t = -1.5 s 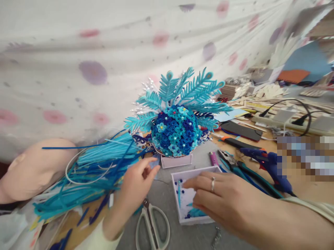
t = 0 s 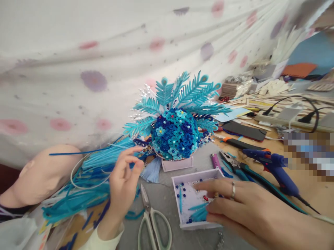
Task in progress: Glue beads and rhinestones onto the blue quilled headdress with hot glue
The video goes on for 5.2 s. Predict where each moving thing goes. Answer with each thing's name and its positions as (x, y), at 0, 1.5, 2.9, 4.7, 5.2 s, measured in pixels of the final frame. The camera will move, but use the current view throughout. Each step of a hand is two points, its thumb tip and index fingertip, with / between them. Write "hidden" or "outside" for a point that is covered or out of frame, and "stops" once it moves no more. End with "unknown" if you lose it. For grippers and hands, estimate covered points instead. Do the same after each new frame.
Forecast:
left hand: (142, 159)/(141, 164) (224, 202)/(222, 194) (113, 190)/(152, 171) unknown

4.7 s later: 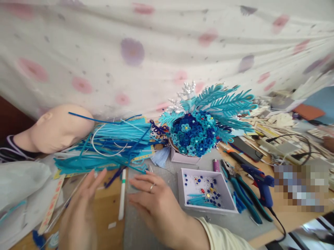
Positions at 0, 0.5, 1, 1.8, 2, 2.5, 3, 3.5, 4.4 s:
blue hot glue gun: (260, 181) (260, 181) (260, 181) (260, 181) (260, 181) (260, 181) (260, 181) (260, 181) (289, 199)
small pale pink stand box: (184, 158) (184, 158) (184, 158) (184, 158) (184, 158) (184, 159) (180, 156) (177, 151) (183, 152)
right hand: (130, 201)/(124, 203) (123, 234)/(108, 211) (193, 205)/(178, 207) (216, 192)/(208, 191) (220, 192)/(212, 190) (247, 175)/(240, 178) (269, 190)/(263, 186) (266, 179)/(271, 179) (273, 189)/(268, 187)

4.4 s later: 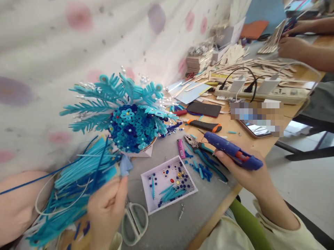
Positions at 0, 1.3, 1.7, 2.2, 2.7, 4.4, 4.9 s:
blue hot glue gun: (232, 151) (210, 170) (202, 168) (198, 158) (193, 164) (167, 126) (166, 129)
left hand: (125, 179)/(115, 206) (147, 177)/(150, 179) (150, 174)/(154, 177) (147, 177)/(151, 176) (152, 172)/(157, 175) unknown
right hand: (214, 151)/(213, 148) (197, 171)/(200, 170) (193, 169)/(197, 169) (186, 161)/(194, 163) (184, 165)/(188, 165) (158, 126)/(170, 139) (155, 128)/(165, 140)

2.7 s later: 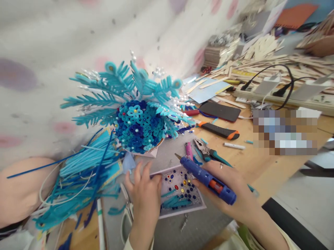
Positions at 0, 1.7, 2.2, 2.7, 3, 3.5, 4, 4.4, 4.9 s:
blue hot glue gun: (207, 180) (180, 131) (178, 134) (232, 156) (239, 157) (244, 160) (239, 160) (237, 160) (234, 159)
tiny light blue bead: hidden hidden hidden (140, 179) (161, 130) hidden hidden hidden hidden
right hand: (196, 179)/(200, 180) (169, 130)/(181, 146) (166, 133)/(175, 146) (217, 152)/(209, 162) (224, 153)/(217, 165) (231, 155)/(222, 168) (221, 157)/(216, 166) (218, 157)/(215, 165) (217, 157)/(214, 166)

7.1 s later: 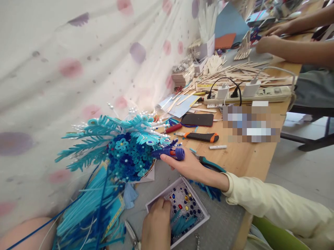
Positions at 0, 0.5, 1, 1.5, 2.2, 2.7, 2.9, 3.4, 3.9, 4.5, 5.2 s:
blue hot glue gun: (169, 153) (169, 152) (172, 156) (219, 158) (222, 156) (227, 154) (228, 153) (229, 154) (228, 154) (227, 156) (228, 157)
left hand: (161, 210)/(170, 208) (165, 209)/(171, 210) (153, 209)/(161, 204) (165, 210)/(171, 209) (157, 187)/(160, 186) (149, 158)/(148, 157) (148, 156)/(147, 155) (153, 156)/(146, 158) (152, 153)/(145, 156) (152, 153)/(145, 154) (150, 152)/(141, 153)
right hand: (160, 155)/(174, 164) (160, 155)/(174, 163) (164, 159)/(174, 168) (214, 158)/(207, 169) (218, 156)/(208, 170) (220, 152)/(211, 166) (223, 152)/(213, 167) (222, 151)/(212, 165) (221, 153)/(211, 166) (219, 155)/(211, 167) (220, 156)/(211, 168)

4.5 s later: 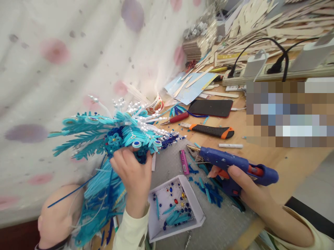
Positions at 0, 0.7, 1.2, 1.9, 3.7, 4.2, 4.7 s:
blue hot glue gun: (237, 165) (239, 166) (240, 165) (231, 162) (164, 148) (163, 149) (175, 172)
left hand: (148, 149)/(139, 151) (145, 149)/(134, 150) (142, 148)/(130, 149) (162, 204)/(169, 206) unknown
right hand: (225, 164)/(213, 174) (227, 164)/(214, 174) (227, 162)/(214, 173) (224, 159)/(216, 168) (153, 150)/(169, 157) (152, 153)/(167, 160) (163, 179)/(175, 183)

